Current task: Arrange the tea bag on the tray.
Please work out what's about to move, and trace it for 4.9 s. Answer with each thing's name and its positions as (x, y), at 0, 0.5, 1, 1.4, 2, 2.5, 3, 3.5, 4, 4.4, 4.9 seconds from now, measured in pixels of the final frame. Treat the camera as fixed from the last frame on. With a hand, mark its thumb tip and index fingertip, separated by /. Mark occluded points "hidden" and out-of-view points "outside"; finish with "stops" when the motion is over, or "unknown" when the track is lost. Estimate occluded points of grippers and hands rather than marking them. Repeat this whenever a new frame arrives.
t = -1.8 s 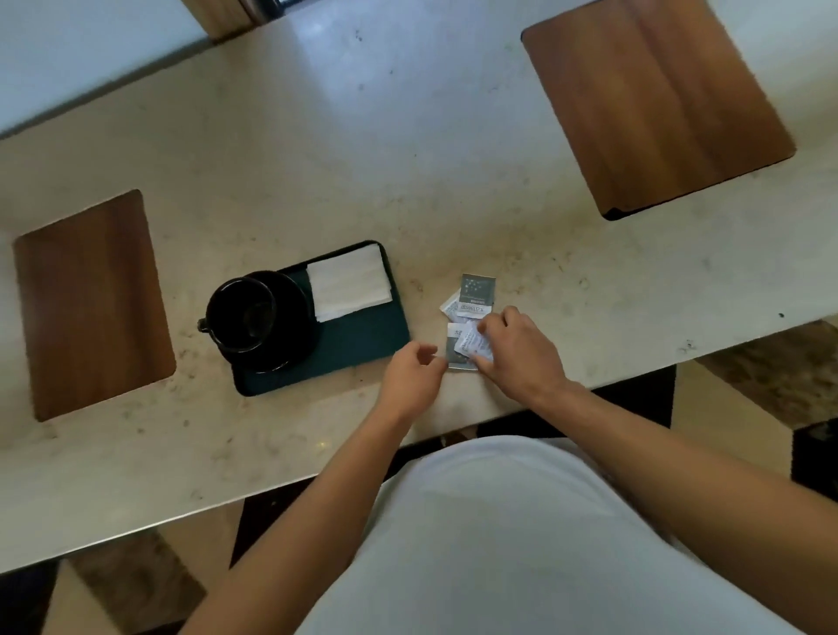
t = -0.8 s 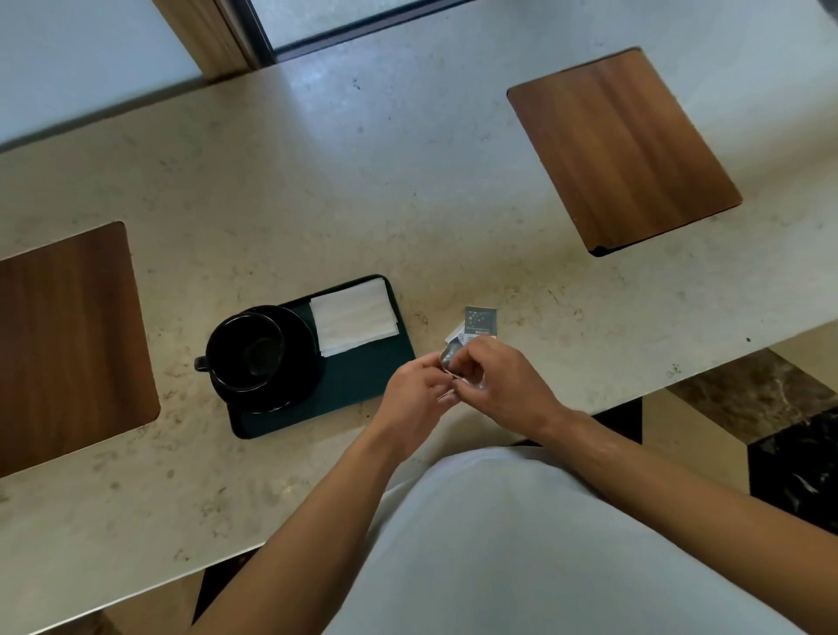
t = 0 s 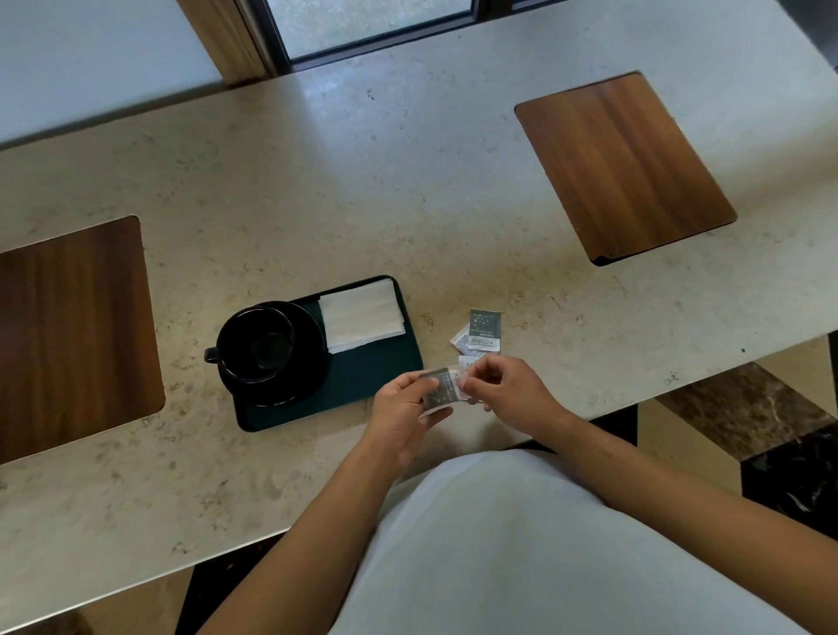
grey and white tea bag packet: (470, 363) (470, 363) (473, 378) (475, 380) (464, 370) (457, 382) (446, 392) (437, 388) (436, 378) (432, 377) (427, 382)
left hand: (436, 386)/(440, 380) (439, 402)/(445, 393) (422, 401)/(432, 391) (423, 402)/(430, 391) (424, 407)/(436, 389) (436, 399)/(445, 389) (450, 408)/(449, 390) (436, 397)/(441, 386) (432, 385)/(442, 379) (426, 383)/(437, 377) (420, 386)/(432, 380)
right hand: (461, 380)/(466, 385) (476, 368)/(480, 347) (475, 391)/(486, 359) (475, 395)/(488, 367) (477, 362)/(479, 364) (467, 367)/(470, 371) (452, 375)/(467, 372) (478, 344)/(505, 330) (479, 346)/(501, 316) (465, 352)/(484, 322) (486, 342)/(488, 332)

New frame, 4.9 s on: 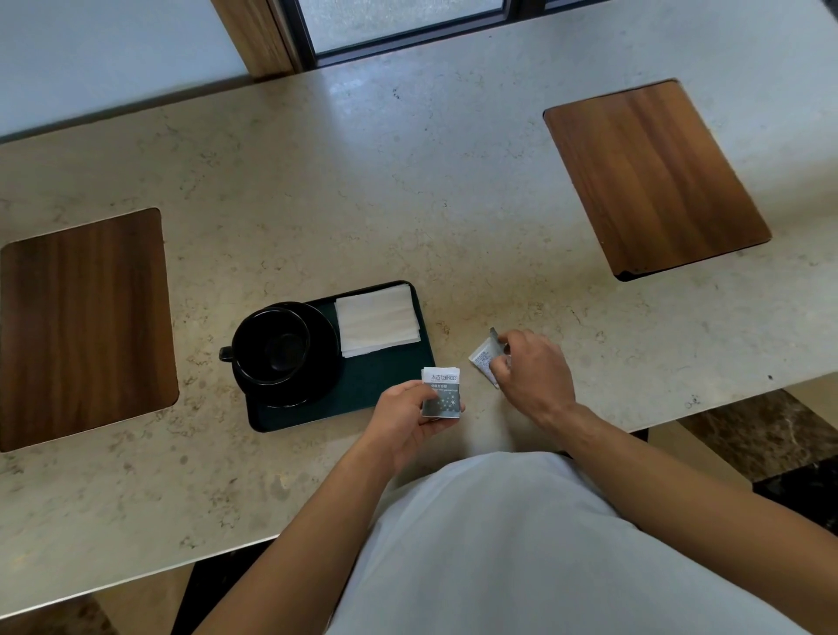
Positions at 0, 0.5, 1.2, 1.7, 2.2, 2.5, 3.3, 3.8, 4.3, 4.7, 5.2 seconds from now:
grey and white tea bag packet: (496, 342) (465, 345) (437, 391) (435, 395) (432, 391) (433, 392) hidden hidden hidden hidden hidden
grey and white tea bag packet: (486, 360) (486, 360) (486, 360) (490, 361) (486, 369) (476, 370) (430, 378) (408, 389) (385, 377) (381, 368) (381, 363)
left hand: (433, 396)/(445, 390) (426, 377)/(440, 381) (443, 408)/(444, 390) (430, 408)/(438, 392) (425, 404)/(437, 389) (424, 405)/(440, 389) (424, 390)/(435, 372) (412, 388)/(423, 379) (385, 375)/(399, 372) (385, 371)/(392, 366) (382, 374)/(392, 367)
right hand: (502, 354)/(504, 343) (484, 348)/(474, 347) (454, 383)/(447, 359) (492, 375)/(508, 340) (491, 377)/(489, 369) (483, 369)/(477, 366) (441, 363)/(443, 348) (429, 380)/(419, 364) (409, 366)/(413, 368) stops

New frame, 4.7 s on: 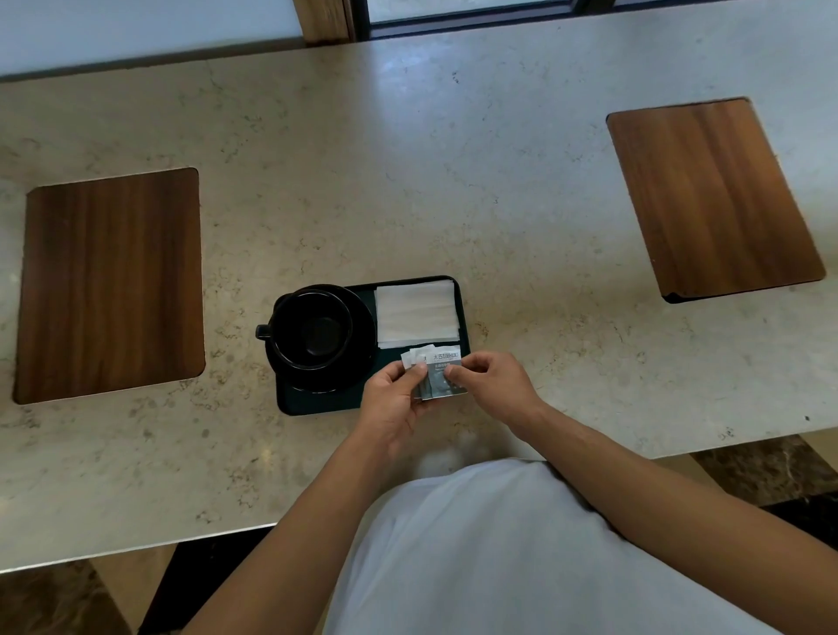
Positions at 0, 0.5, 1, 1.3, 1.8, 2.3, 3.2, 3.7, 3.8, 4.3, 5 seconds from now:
left hand: (422, 367)/(429, 363) (419, 370)/(429, 364) (425, 362)/(436, 358) (427, 366)/(433, 362) (427, 378)/(413, 363) (438, 391)/(427, 350) (433, 385)/(429, 355) (433, 381)/(428, 352) (432, 380)/(426, 353) (424, 387)/(418, 355) (388, 430)/(379, 401)
right hand: (448, 364)/(448, 369) (448, 361)/(450, 370) (450, 359)/(459, 365) (449, 359)/(462, 352) (456, 365)/(446, 340) (448, 371)/(446, 342) (448, 370)/(448, 344) (451, 371)/(446, 342) (451, 372)/(446, 342) (460, 369)/(460, 336) (450, 393)/(442, 366)

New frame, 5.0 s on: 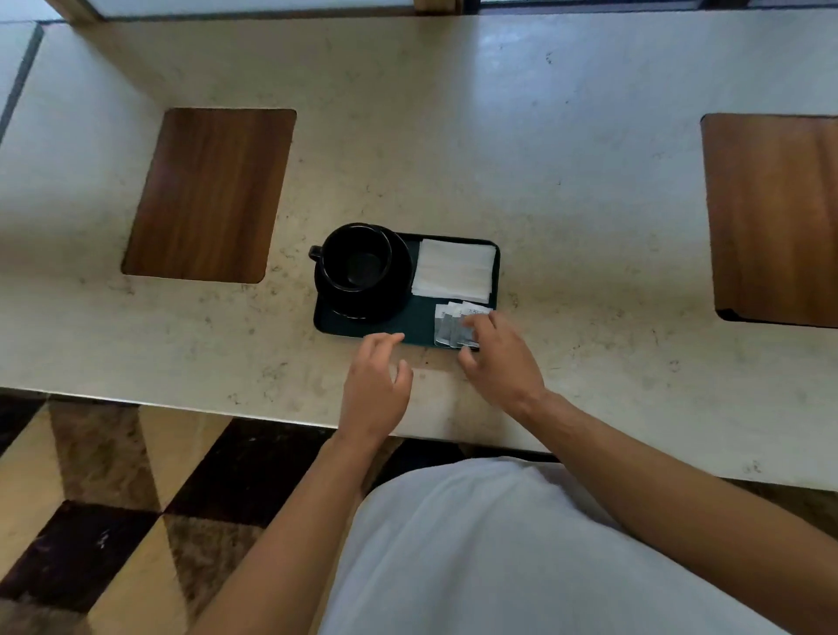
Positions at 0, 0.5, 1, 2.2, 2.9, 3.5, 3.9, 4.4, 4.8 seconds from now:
left hand: (400, 362)/(399, 335) (332, 339)/(337, 323) (309, 289)/(310, 282) (316, 274)/(327, 271) (297, 299)/(307, 284) (308, 298)/(322, 282) (306, 278)/(319, 261) (311, 265)/(327, 244) (314, 260)/(329, 244)
right hand: (465, 346)/(464, 320) (429, 331)/(431, 304) (407, 297)/(426, 268) (407, 279)/(409, 257) (400, 231)/(388, 234) (379, 228)/(367, 254) (390, 247)/(384, 272) (399, 265)/(388, 282) (397, 264)/(386, 282)

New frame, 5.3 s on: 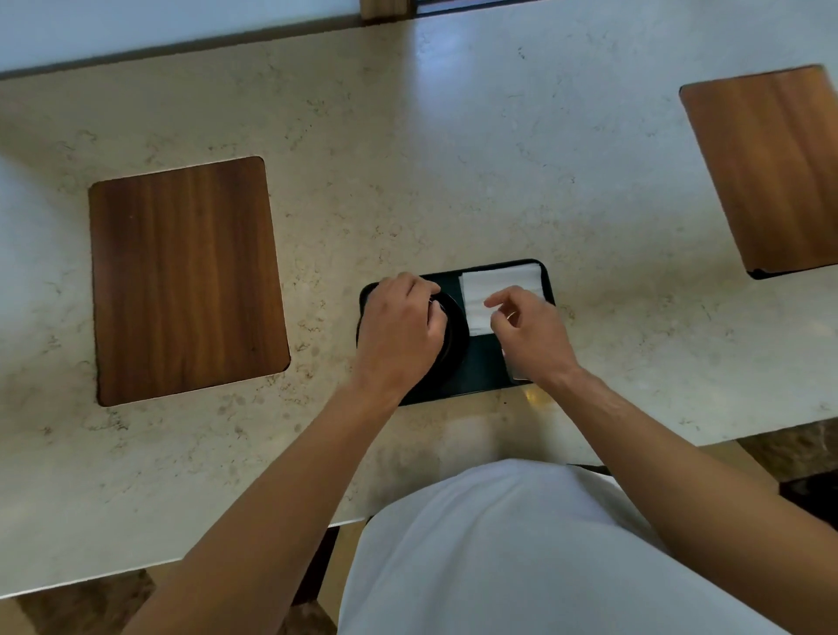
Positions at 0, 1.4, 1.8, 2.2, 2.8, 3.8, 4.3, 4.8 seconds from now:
left hand: (433, 300)/(433, 290) (462, 308)/(466, 290) (465, 307)/(467, 289) (468, 308)/(467, 288) (467, 310)/(465, 290) (474, 310)/(472, 285) (519, 365)/(531, 342) (510, 389)/(524, 357)
right hand: (502, 310)/(491, 302) (533, 310)/(524, 262) (534, 313)/(525, 263) (539, 312)/(527, 264) (535, 314)/(527, 262) (545, 308)/(539, 258) (553, 339)/(550, 316) (549, 348)/(548, 323)

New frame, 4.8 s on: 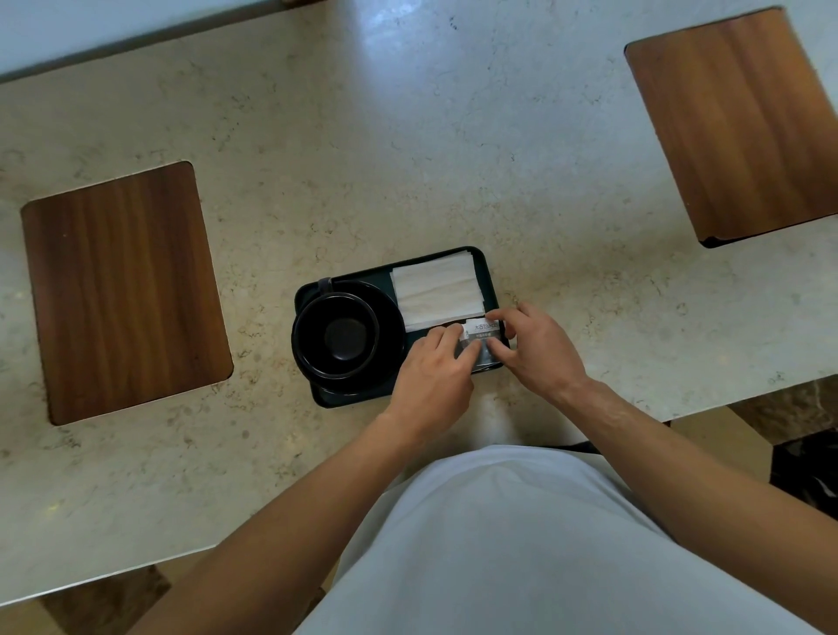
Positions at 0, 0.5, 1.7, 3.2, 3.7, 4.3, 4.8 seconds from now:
grey and white tea bag packet: (484, 343) (476, 345) (473, 347) (471, 350) (460, 350) stops
left hand: (451, 381)/(465, 348) (439, 392)/(458, 348) (439, 397)/(454, 344) (436, 409)/(448, 364) (435, 406)/(439, 364) (412, 297)/(420, 279) (411, 309)/(415, 287)
right hand: (490, 337)/(490, 311) (475, 343)/(480, 319) (467, 346)/(474, 321) (467, 351)/(466, 337) (459, 352)/(456, 340) (476, 295)/(465, 251) (476, 295)/(465, 250)

